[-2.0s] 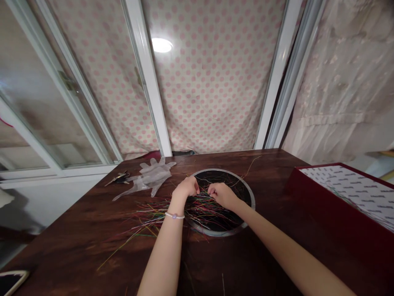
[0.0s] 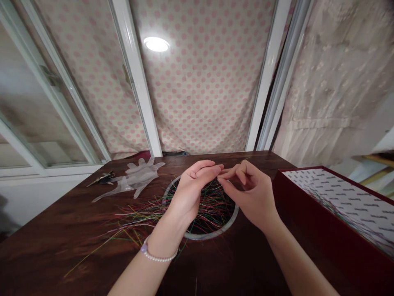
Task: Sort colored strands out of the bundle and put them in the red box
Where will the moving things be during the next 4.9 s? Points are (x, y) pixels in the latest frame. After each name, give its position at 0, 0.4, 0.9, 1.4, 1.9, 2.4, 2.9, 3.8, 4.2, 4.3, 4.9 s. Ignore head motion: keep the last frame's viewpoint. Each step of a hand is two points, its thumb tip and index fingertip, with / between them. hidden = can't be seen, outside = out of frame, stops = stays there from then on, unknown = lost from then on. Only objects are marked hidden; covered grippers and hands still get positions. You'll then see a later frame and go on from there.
thin colored strands twisted together: (220, 173) (214, 188) (221, 181) (226, 180) (228, 184) stops
left hand: (221, 169)/(217, 165) (222, 173)/(219, 168) (230, 190)/(232, 173) (226, 185)/(230, 186) (224, 186)/(240, 189) stops
right hand: (223, 180)/(245, 187) (218, 188)/(244, 192) (230, 178)/(254, 190) (245, 178)/(246, 165) (238, 191)/(230, 186) (235, 189)/(229, 186) (235, 188)/(230, 185) (235, 188)/(224, 179) (234, 186)/(224, 178) (234, 186)/(224, 178) (235, 187)/(227, 183)

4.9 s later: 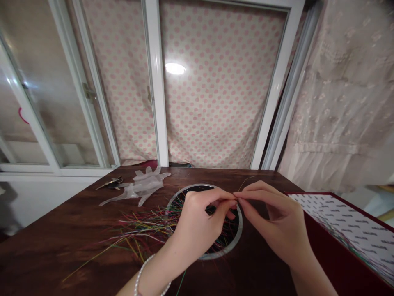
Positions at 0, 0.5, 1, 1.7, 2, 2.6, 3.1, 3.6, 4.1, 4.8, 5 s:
thin colored strands twisted together: (236, 198) (236, 200) (234, 198) (240, 199) (238, 200) (240, 199) (240, 197) (243, 197) (242, 195) (244, 195) (244, 202)
left hand: (232, 201)/(244, 205) (228, 200)/(238, 207) (222, 197)/(234, 203) (229, 200)/(237, 204) (230, 203)/(231, 202) (230, 198)/(231, 197) (228, 195)/(234, 196) (238, 195)/(236, 200) (237, 193)/(241, 197) (235, 196)/(245, 197) (225, 197)/(245, 206)
right hand: (242, 202)/(235, 198) (243, 200)/(238, 198) (241, 205)/(239, 205) (248, 199)/(250, 203) (258, 198)/(257, 201) (260, 198)/(260, 201) (258, 198)/(250, 197) (261, 196)/(253, 195) (263, 197)/(253, 195) (264, 198)/(255, 199) (261, 201)/(254, 205)

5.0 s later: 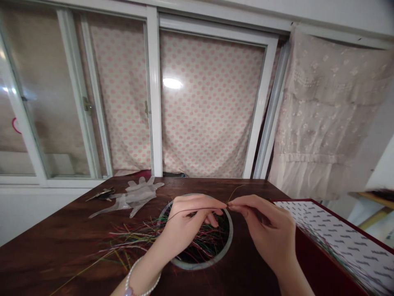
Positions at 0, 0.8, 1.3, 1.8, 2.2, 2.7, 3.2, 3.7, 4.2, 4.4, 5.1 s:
thin colored strands twisted together: (225, 206) (222, 221) (220, 212) (220, 210) (222, 206) (224, 206) (219, 203) (220, 208) (221, 210) stops
left hand: (210, 203)/(226, 210) (211, 219)/(220, 231) (210, 212)/(215, 217) (208, 211)/(208, 219) (215, 208)/(214, 221) (212, 204)/(220, 206) (212, 203)/(219, 205) (216, 210)/(221, 214) (218, 213)/(223, 215) (220, 213)/(224, 214) (224, 214)/(228, 220)
right hand: (240, 205)/(233, 209) (230, 217)/(226, 222) (232, 212)/(225, 216) (231, 210)/(224, 214) (227, 211)/(228, 213) (228, 209)/(231, 214) (229, 202)/(225, 208) (230, 209)/(223, 201) (235, 209)/(224, 210) (239, 207)/(227, 209) (233, 213)/(224, 209)

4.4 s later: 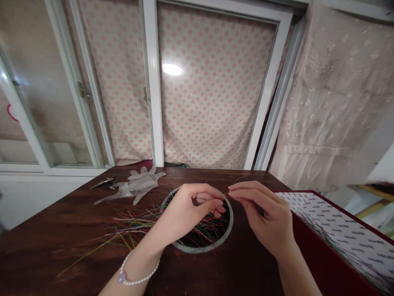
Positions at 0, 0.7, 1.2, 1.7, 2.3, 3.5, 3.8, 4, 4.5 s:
left hand: (223, 202)/(226, 203) (227, 204)/(230, 209) (222, 205)/(221, 214) (220, 203)/(222, 211) (221, 205)/(228, 212) (224, 197)/(227, 204) (221, 195)/(225, 202) (223, 193)/(225, 201) (216, 194)/(223, 196)
right hand: (242, 197)/(230, 198) (236, 202)/(227, 198) (232, 210)/(217, 207) (236, 205)/(224, 206) (235, 201)/(232, 202) (234, 198)/(232, 196) (233, 197)/(229, 193) (235, 198)/(230, 194) (233, 200)/(225, 198)

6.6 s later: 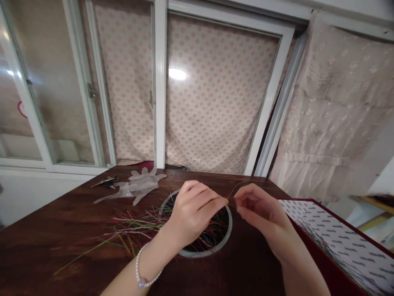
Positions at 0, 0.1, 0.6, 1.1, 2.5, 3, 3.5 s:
thin colored strands twisted together: (228, 201) (227, 200) (208, 188) (209, 191) (296, 193) (337, 247) hidden
bunch of sorted colored strands: (337, 253) (337, 253) (337, 253) (337, 253) (337, 253) (337, 253) (371, 272)
left hand: (220, 201)/(228, 204) (219, 200)/(228, 203) (212, 181)/(207, 187) (215, 184)/(207, 192) (193, 173)/(196, 171) (190, 174)/(189, 174) (193, 179)/(190, 180)
right hand: (237, 208)/(236, 202) (239, 208)/(238, 201) (214, 199)/(211, 190) (210, 198)/(201, 209) (298, 190)/(290, 196) (342, 238)/(344, 242) (319, 236)/(322, 233)

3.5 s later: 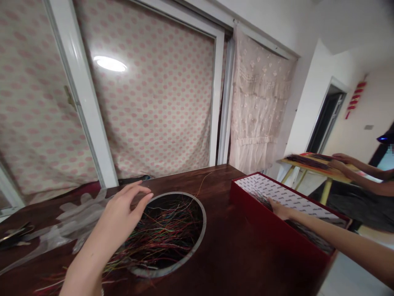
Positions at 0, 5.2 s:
bunch of sorted colored strands: (291, 218) (294, 182)
left hand: (153, 195)/(151, 196) (160, 200)/(157, 200)
right hand: (265, 200)/(266, 197) (268, 183)/(271, 183)

